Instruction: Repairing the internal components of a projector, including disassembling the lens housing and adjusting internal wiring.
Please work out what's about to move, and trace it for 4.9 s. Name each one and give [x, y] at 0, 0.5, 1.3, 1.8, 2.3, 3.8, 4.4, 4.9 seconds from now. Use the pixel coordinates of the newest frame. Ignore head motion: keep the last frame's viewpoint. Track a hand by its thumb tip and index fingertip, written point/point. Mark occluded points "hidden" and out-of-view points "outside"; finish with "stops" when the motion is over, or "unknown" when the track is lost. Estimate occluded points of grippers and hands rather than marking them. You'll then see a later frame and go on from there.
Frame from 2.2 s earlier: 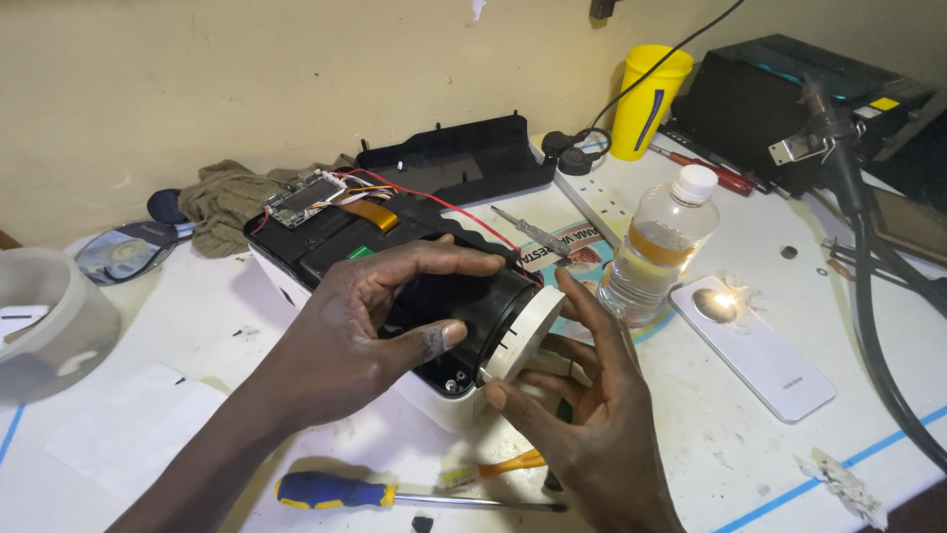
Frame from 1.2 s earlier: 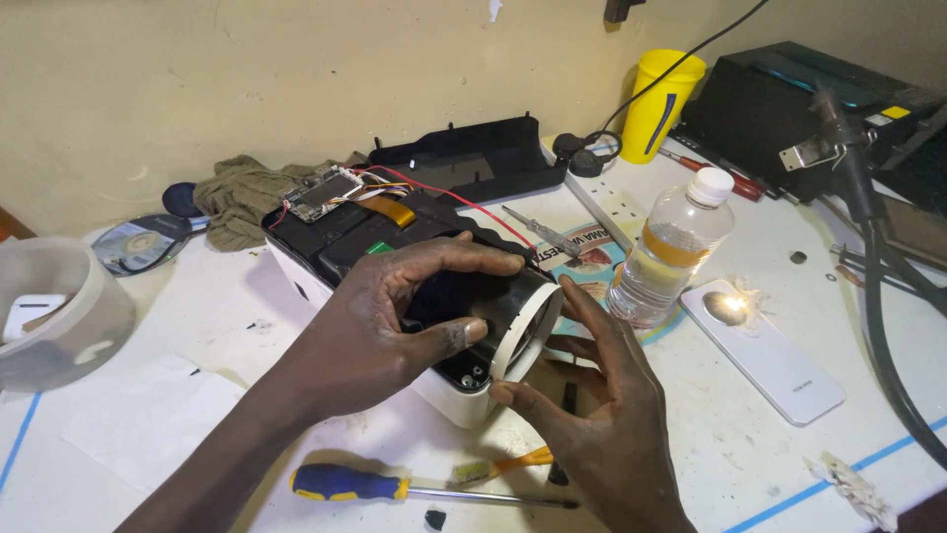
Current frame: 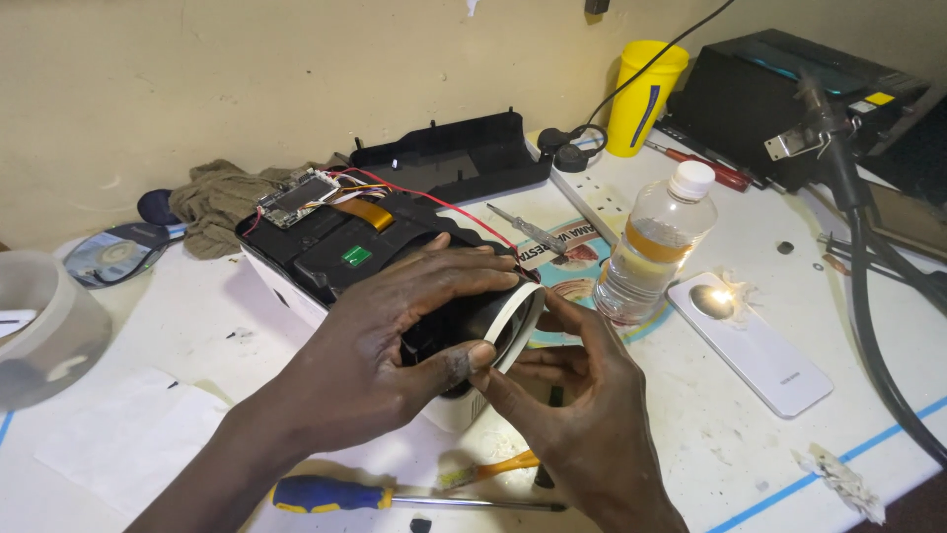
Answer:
black and white projector: [373, 278] [373, 278] [368, 275] [369, 275] [367, 277] [375, 300] [384, 299] [391, 306]
black lens barrel with white ring: [481, 318] [480, 320] [480, 317] [478, 317] [475, 312] [438, 348] [424, 375] [411, 387]
red wire: [448, 206] [448, 206] [448, 206] [448, 206] [448, 206] [447, 236] [447, 271] [447, 284]
left hand: [491, 348]/[522, 289] [485, 343]/[520, 280] [478, 330]/[518, 281] [477, 337]/[517, 278] [485, 344]/[518, 270] [431, 416]/[440, 310] [423, 397]/[436, 331] [438, 482]/[430, 343]
right hand: [477, 373]/[531, 293] [479, 390]/[541, 279] [485, 360]/[538, 283] [481, 371]/[538, 277] [481, 364]/[540, 261] [500, 381]/[497, 316] [504, 396]/[494, 365] [480, 438]/[490, 378]

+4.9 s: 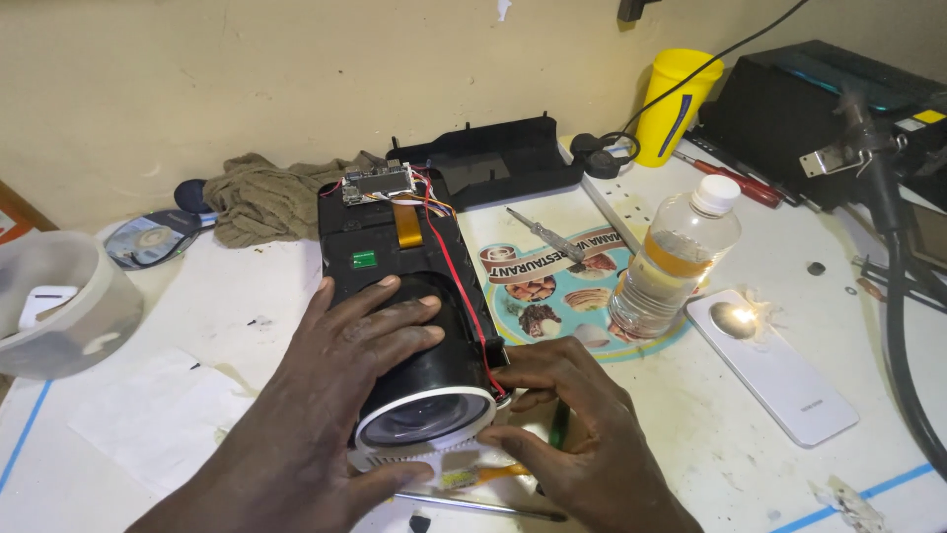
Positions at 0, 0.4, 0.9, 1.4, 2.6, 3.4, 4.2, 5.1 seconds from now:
black lens barrel with white ring: [417, 379] [396, 377] [405, 376] [396, 378] [395, 377] hidden [399, 403] [398, 386]
red wire: [459, 281] [451, 289] [448, 296] [462, 293] [469, 294] [481, 281] [486, 273] [470, 286]
left hand: [438, 474]/[437, 337] [400, 433]/[417, 340] [463, 369]/[444, 356] [463, 360]/[452, 353] [471, 355]/[467, 357] [485, 351]/[483, 363] [474, 344]/[470, 357] [471, 341]/[452, 355]
right hand: [481, 434]/[495, 376] [453, 444]/[477, 386] [470, 432]/[476, 387] [463, 432]/[468, 395] [467, 428]/[466, 413] [451, 427]/[457, 402] [457, 424]/[463, 381] [461, 427]/[462, 398]

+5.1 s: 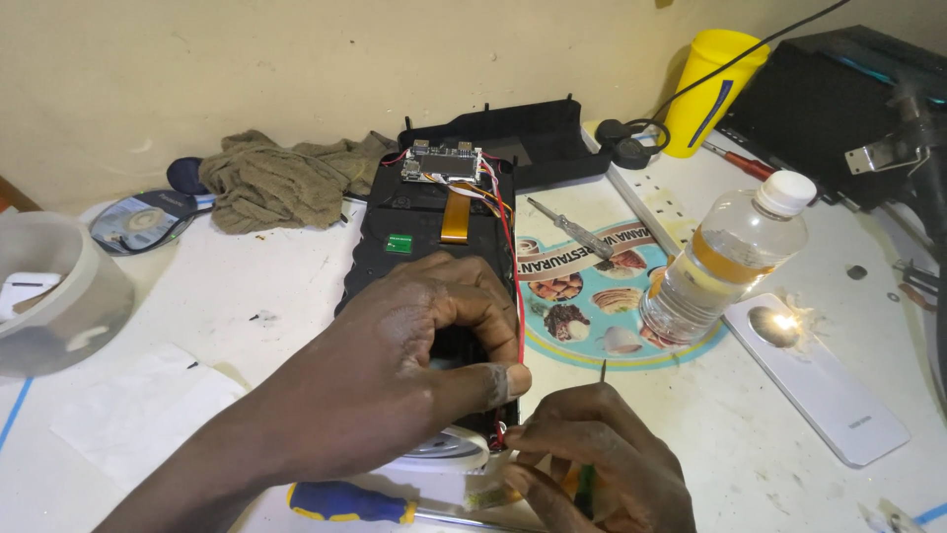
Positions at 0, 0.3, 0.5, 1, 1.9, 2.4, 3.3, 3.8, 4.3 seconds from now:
black lens barrel with white ring: [436, 422] [442, 401] [438, 399] [439, 391] [414, 391] stops
small green screwdriver: [587, 477] [587, 477] [587, 477] [587, 477] [603, 472] [561, 475] [663, 432] [697, 418] [695, 460]
white paper tissue: [148, 407] [148, 407] [148, 407] [148, 407] [148, 407] [148, 407] [148, 407] [219, 439] [251, 398]
red wire: [519, 303] [512, 304] [511, 299] [500, 284] [470, 293] stops
left hand: [525, 373]/[502, 388] [526, 391]/[482, 399] [509, 395]/[485, 390] [494, 383]/[475, 373] [344, 455]/[382, 350] [369, 474]/[352, 315] [135, 377]/[160, 354] [166, 371]/[176, 378] [186, 363]/[201, 348]
right hand: [506, 467]/[509, 435] [504, 462]/[500, 443] [508, 464]/[502, 442] [575, 485]/[557, 474] [607, 472]/[594, 443] [477, 463]/[498, 419] [710, 422]/[681, 362] [749, 409]/[710, 393] [759, 443]/[701, 430]

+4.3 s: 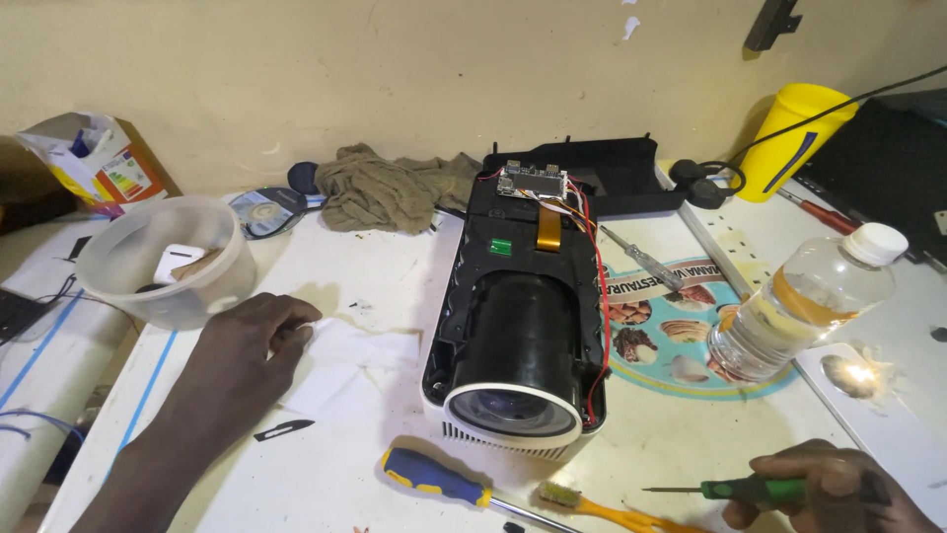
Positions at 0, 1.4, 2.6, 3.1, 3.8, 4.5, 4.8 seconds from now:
black lens barrel with white ring: [516, 370] [569, 357] stops
small green screwdriver: [755, 490] [709, 427] hidden [597, 320] [559, 317] stops
white paper tissue: [352, 370] [289, 388] stops
left hand: [306, 333]/[317, 323] [477, 424]/[494, 400] [516, 395]/[515, 384] [517, 401]/[510, 394] [515, 403]/[510, 394] [504, 401]/[509, 395] [500, 399]/[506, 399]
right hand: [823, 481]/[762, 462] [632, 406]/[661, 382] unknown

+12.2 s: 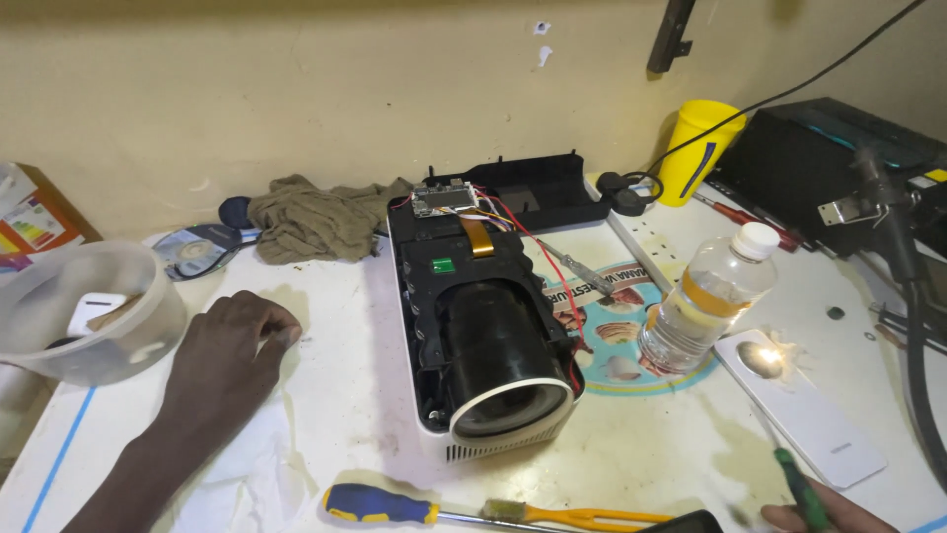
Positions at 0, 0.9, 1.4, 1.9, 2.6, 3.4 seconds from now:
small green screwdriver: hidden hidden [623, 360] [619, 363] [616, 370] [718, 323]

